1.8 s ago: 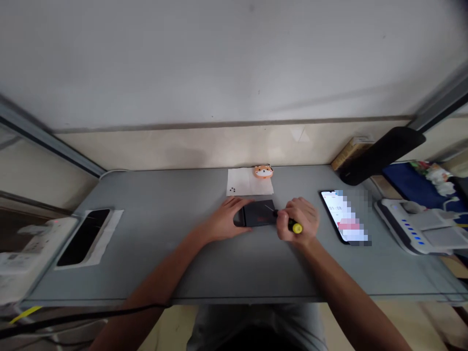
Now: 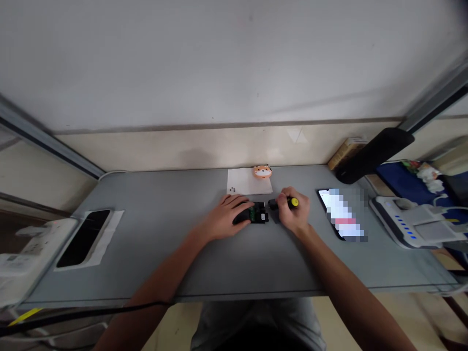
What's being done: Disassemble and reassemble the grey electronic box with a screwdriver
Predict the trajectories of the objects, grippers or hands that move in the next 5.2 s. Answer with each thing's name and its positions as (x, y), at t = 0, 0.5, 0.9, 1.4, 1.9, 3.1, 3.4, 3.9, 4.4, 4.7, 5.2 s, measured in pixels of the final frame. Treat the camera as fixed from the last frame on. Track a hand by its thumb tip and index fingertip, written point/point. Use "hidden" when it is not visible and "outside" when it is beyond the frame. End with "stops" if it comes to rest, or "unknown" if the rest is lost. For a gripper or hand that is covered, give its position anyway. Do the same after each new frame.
black and yellow screwdriver: (279, 204) (278, 203) (271, 193) (269, 187) (274, 186) (271, 188) (275, 187) (271, 187) (272, 187) (274, 188) (274, 191)
right hand: (279, 194)/(283, 206) (274, 191)/(279, 198) (273, 187)/(266, 188) (275, 173)/(270, 178) (286, 167)/(276, 179) (279, 172)/(276, 181) (287, 167)/(277, 180) (278, 172)/(272, 180) (278, 171)/(276, 179) (285, 166)/(276, 184) (281, 172)/(273, 191)

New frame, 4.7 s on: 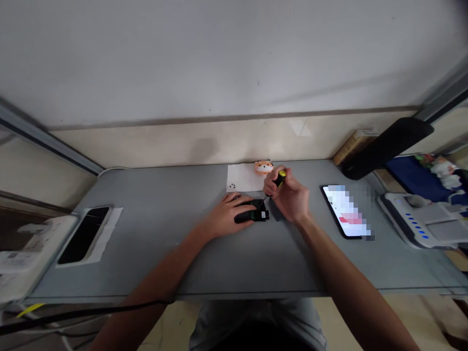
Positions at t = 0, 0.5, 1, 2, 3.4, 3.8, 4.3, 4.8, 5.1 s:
black and yellow screwdriver: (276, 184) (275, 188) (274, 189) (275, 189) (305, 177) (308, 173) (314, 174) (305, 184) (293, 191)
green circuit board: (257, 210) (257, 210) (257, 210) (257, 210) (257, 210) (257, 211) (256, 207) (266, 243) (263, 238)
left hand: (253, 220)/(256, 211) (252, 220)/(256, 211) (251, 220)/(256, 211) (250, 220)/(254, 211) (258, 180)/(257, 181) (253, 219)/(255, 198) (256, 214)/(257, 193) (273, 261)/(275, 234) (248, 215)/(251, 212)
right hand: (287, 160)/(278, 181) (283, 168)/(275, 188) (285, 169)/(274, 190) (285, 171)/(275, 191) (319, 163)/(318, 171) (326, 159)/(325, 168) (337, 153)/(329, 168) (288, 179)/(290, 189) (276, 199)/(276, 193)

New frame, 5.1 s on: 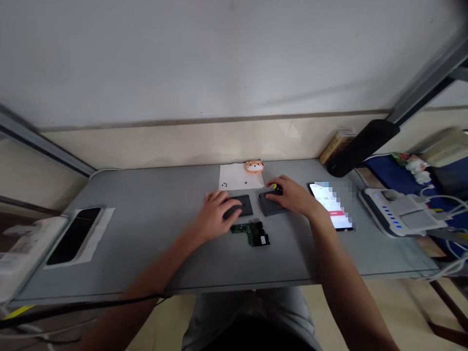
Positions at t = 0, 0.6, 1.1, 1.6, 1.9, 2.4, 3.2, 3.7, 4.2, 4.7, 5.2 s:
black and yellow screwdriver: (281, 188) (271, 187) (273, 192) (278, 195) (276, 195) (280, 196) (281, 214) (284, 213) (290, 225) (281, 218) (279, 216)
grey box cover with red lettering: (273, 202) (262, 198) stops
left hand: (238, 212)/(242, 209) (224, 202)/(224, 209) (221, 199)/(224, 203) (200, 193)/(206, 193) (200, 198)/(205, 196) (204, 201)/(212, 200) (206, 200)/(213, 198) (203, 200)/(208, 199) (200, 201)/(204, 204) (203, 194)/(204, 201) (202, 189)/(201, 187)
right hand: (265, 196)/(265, 191) (259, 184)/(258, 186) (262, 187)/(261, 190) (268, 188)/(267, 193) (267, 189)/(266, 194) (271, 189)/(269, 194) (271, 207)/(263, 202) (273, 208)/(266, 205) (279, 216)/(270, 213) (271, 212)/(263, 206) (273, 214)/(262, 203)

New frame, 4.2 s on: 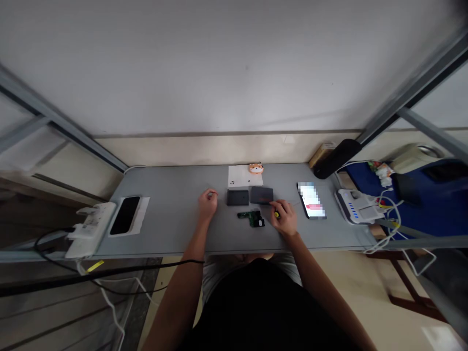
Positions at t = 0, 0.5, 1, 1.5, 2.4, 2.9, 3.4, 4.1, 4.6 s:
black and yellow screwdriver: (280, 214) (274, 208) (273, 207) (274, 206) (276, 209) (274, 209) (276, 208) (285, 199) (266, 186)
left hand: (214, 194)/(217, 196) (216, 188)/(216, 194) (215, 185)/(213, 183) (214, 186)/(214, 186) (231, 205)/(232, 202) (231, 201)/(232, 189) (227, 188)/(228, 188) (228, 189)/(229, 192) (228, 190)/(228, 193)
right hand: (273, 207)/(266, 204) (267, 204)/(261, 199) (268, 206)/(261, 197) (269, 208)/(261, 197) (270, 208)/(263, 198) (271, 207)/(264, 197) (272, 206)/(265, 198) (278, 191)/(271, 192) (256, 182)/(257, 186)

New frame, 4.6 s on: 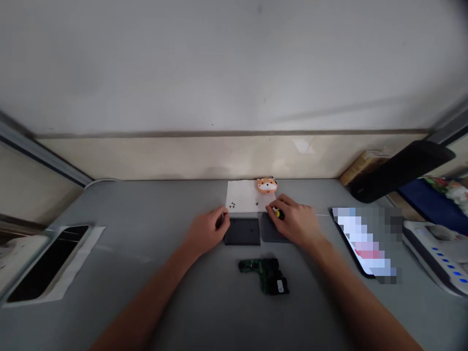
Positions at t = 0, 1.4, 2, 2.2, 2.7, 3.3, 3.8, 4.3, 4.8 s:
black and yellow screwdriver: (284, 214) (284, 213) (288, 224) (282, 256) (279, 262) (272, 238) (271, 240) (272, 239) (305, 211)
grey box cover with red lettering: (277, 228) (279, 229) (280, 238) stops
green circuit board: (266, 274) (266, 274) (266, 274) (266, 277) (255, 252) (252, 229) (250, 231) (248, 234) (251, 234)
left hand: (226, 218)/(226, 223) (226, 215)/(232, 210) (226, 213)/(232, 210) (225, 212)/(231, 207) (220, 210)/(221, 212) (222, 217)/(228, 220) (222, 220)/(229, 221) (222, 221)/(230, 215) (248, 246)/(254, 219)
right hand: (268, 206)/(270, 212) (269, 207)/(269, 211) (269, 219)/(271, 227) (265, 267)/(261, 259) (262, 267)/(251, 246) (254, 239)/(248, 225) (250, 242)/(248, 230) (256, 239)/(251, 230) (321, 192)/(305, 205)

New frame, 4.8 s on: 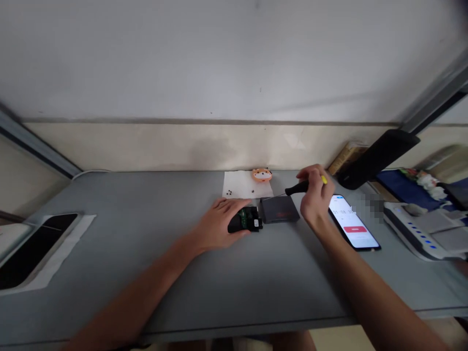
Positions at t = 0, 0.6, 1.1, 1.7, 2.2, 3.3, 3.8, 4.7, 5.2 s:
black and yellow screwdriver: (298, 188) (279, 187) (279, 186) (282, 184) (285, 183) (283, 195) (281, 197) (277, 199) (269, 191)
left hand: (245, 229)/(251, 204) (245, 225)/(247, 203) (247, 225)/(252, 204) (248, 225)/(250, 212) (247, 227)/(248, 217) (247, 227)/(246, 218) (249, 226)/(254, 218) stops
right hand: (312, 169)/(298, 183) (289, 164)/(281, 184) (287, 168)/(279, 184) (294, 164)/(283, 183) (297, 160)/(287, 181) (286, 175)/(282, 190) (286, 175)/(282, 192) (279, 178)/(280, 195) (261, 174)/(272, 186)

